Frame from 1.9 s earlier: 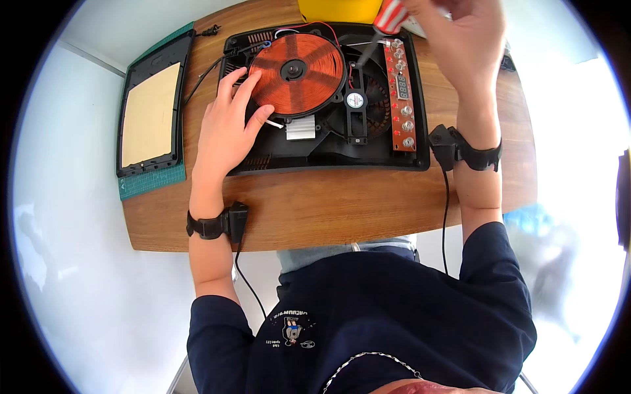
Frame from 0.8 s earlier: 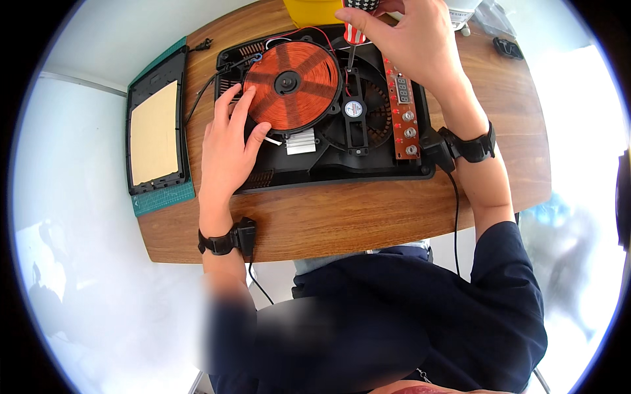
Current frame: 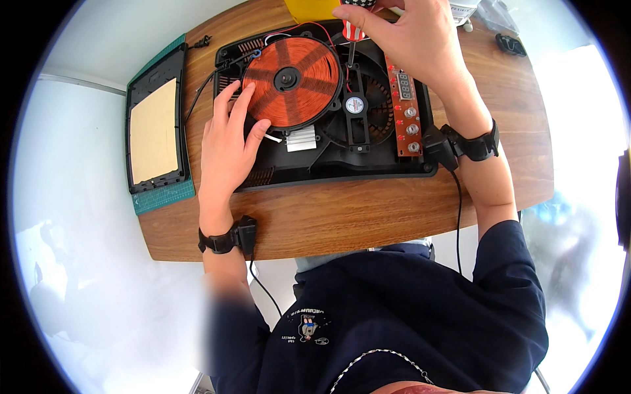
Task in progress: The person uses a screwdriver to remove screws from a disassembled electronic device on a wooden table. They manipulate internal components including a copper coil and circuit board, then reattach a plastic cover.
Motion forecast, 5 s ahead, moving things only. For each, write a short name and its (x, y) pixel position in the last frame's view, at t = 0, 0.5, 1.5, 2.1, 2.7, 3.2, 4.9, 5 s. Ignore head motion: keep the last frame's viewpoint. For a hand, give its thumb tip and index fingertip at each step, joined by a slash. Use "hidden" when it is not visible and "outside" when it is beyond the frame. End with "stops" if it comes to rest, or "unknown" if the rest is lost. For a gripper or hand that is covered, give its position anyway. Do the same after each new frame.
right hand: (344, 5)/outside (343, 9)/outside (338, 14)/outside (342, 5)/outside outside (336, 4)/outside outside outside

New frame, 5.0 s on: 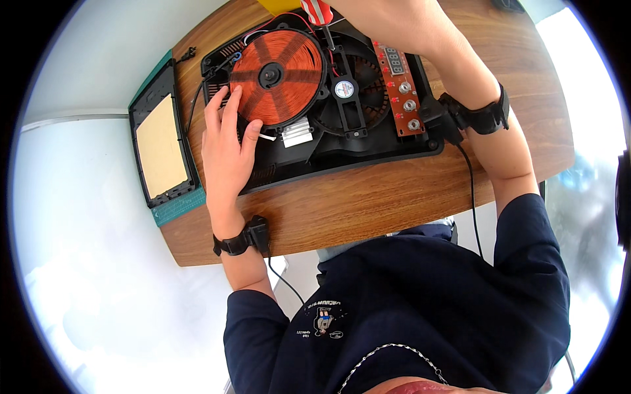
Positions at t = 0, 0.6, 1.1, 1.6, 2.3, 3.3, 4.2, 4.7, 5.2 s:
red and white stars-and-stripes screwdriver: (317, 13) (311, 20) (316, 21) (321, 21) (322, 14) outside outside outside outside
left hand: (261, 117)/(240, 88) (260, 117)/(239, 88) (260, 117)/(239, 88) (262, 121)/(242, 86) (330, 55)/(323, 47) (326, 45)/(317, 44) (327, 43)/(322, 37) (329, 46)/(323, 37) (332, 43)/(321, 40)

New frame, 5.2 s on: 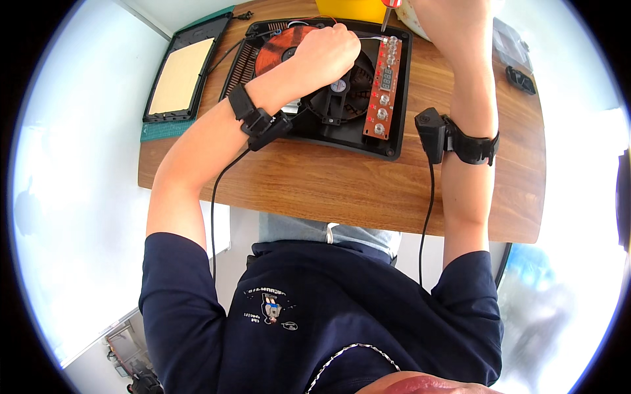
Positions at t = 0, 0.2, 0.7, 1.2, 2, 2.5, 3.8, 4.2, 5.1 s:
red and white stars-and-stripes screwdriver: (390, 5) (390, 10) (383, 21) (382, 24) (317, 41) (305, 58) (296, 72) (286, 71) (293, 64)
left hand: (345, 52)/(339, 46) (348, 53)/(341, 46) (348, 54)/(340, 52) (345, 43)/(333, 41) (329, 62)/(328, 65) (327, 92)/(326, 91) (337, 109)/(339, 96) (335, 104)/(332, 100) (334, 103)/(332, 98)
right hand: outside outside outside outside (316, 32)/outside (307, 61)/(287, 20) (307, 71)/(279, 44) (292, 76)/(266, 47) (303, 67)/(271, 39)

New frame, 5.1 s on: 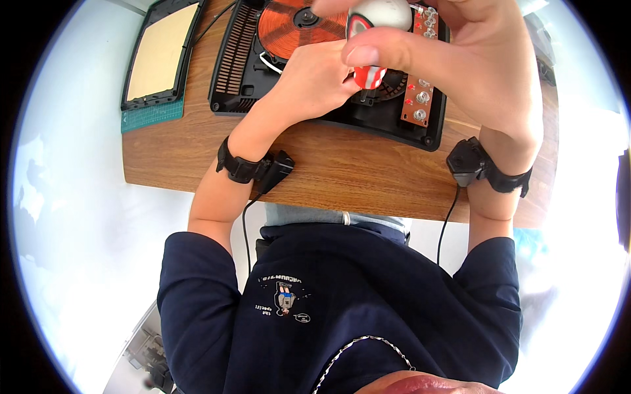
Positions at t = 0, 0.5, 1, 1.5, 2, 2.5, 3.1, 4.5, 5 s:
red and white stars-and-stripes screwdriver: (373, 41) (378, 51) (371, 59) (378, 56) (386, 43) (367, 37) (363, 41) (378, 54) (407, 51)
left hand: (363, 76)/(359, 70) (365, 75)/(351, 71) (357, 74)/(349, 70) (353, 76)/(357, 69) (354, 82)/(344, 80) (352, 78)/(349, 77) (346, 77)/(339, 81) (363, 98)/(353, 86) (362, 104)/(361, 90)
right hand: (383, 48)/outside (377, 96)/(333, 11) (360, 69)/outside (375, 60)/outside (372, 80)/outside (385, 36)/outside (366, 35)/outside (396, 49)/(352, 1) (459, 45)/outside

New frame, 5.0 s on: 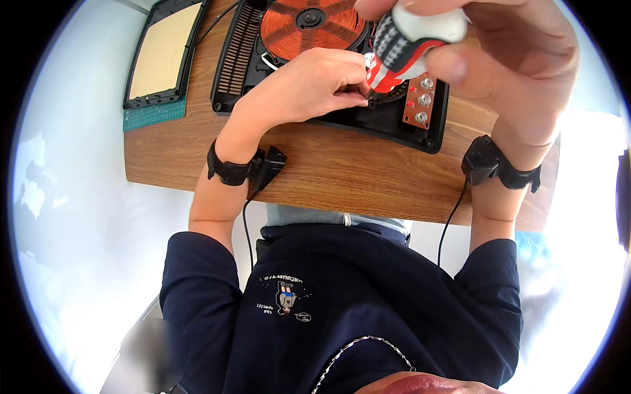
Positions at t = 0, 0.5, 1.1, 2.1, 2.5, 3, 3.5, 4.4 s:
red and white stars-and-stripes screwdriver: (402, 51) (451, 14) outside (515, 21) (481, 34) (475, 34) (467, 40) (465, 43)
left hand: (362, 105)/(361, 91) outside (233, 3)/(230, 0) (397, 134)/(414, 96) (390, 143)/(413, 75) (391, 143)/(414, 75) (393, 143)/(413, 75) (392, 144)/(421, 83)

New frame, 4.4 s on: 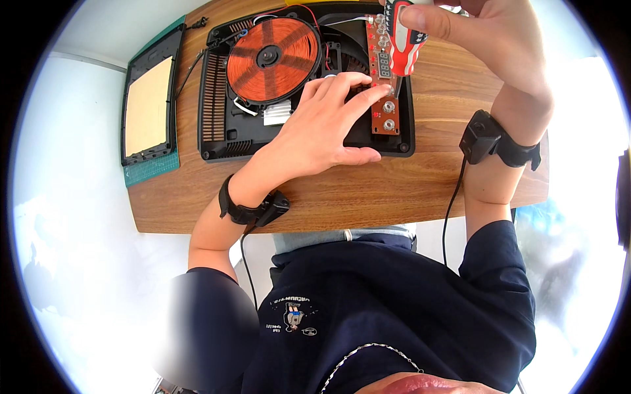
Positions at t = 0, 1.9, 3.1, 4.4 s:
red and white stars-and-stripes screwdriver: (405, 42) (400, 65) (386, 67) (376, 65)
right hand: (401, 15)/outside (470, 66)/(443, 20) (425, 58)/(385, 0) (407, 50)/outside

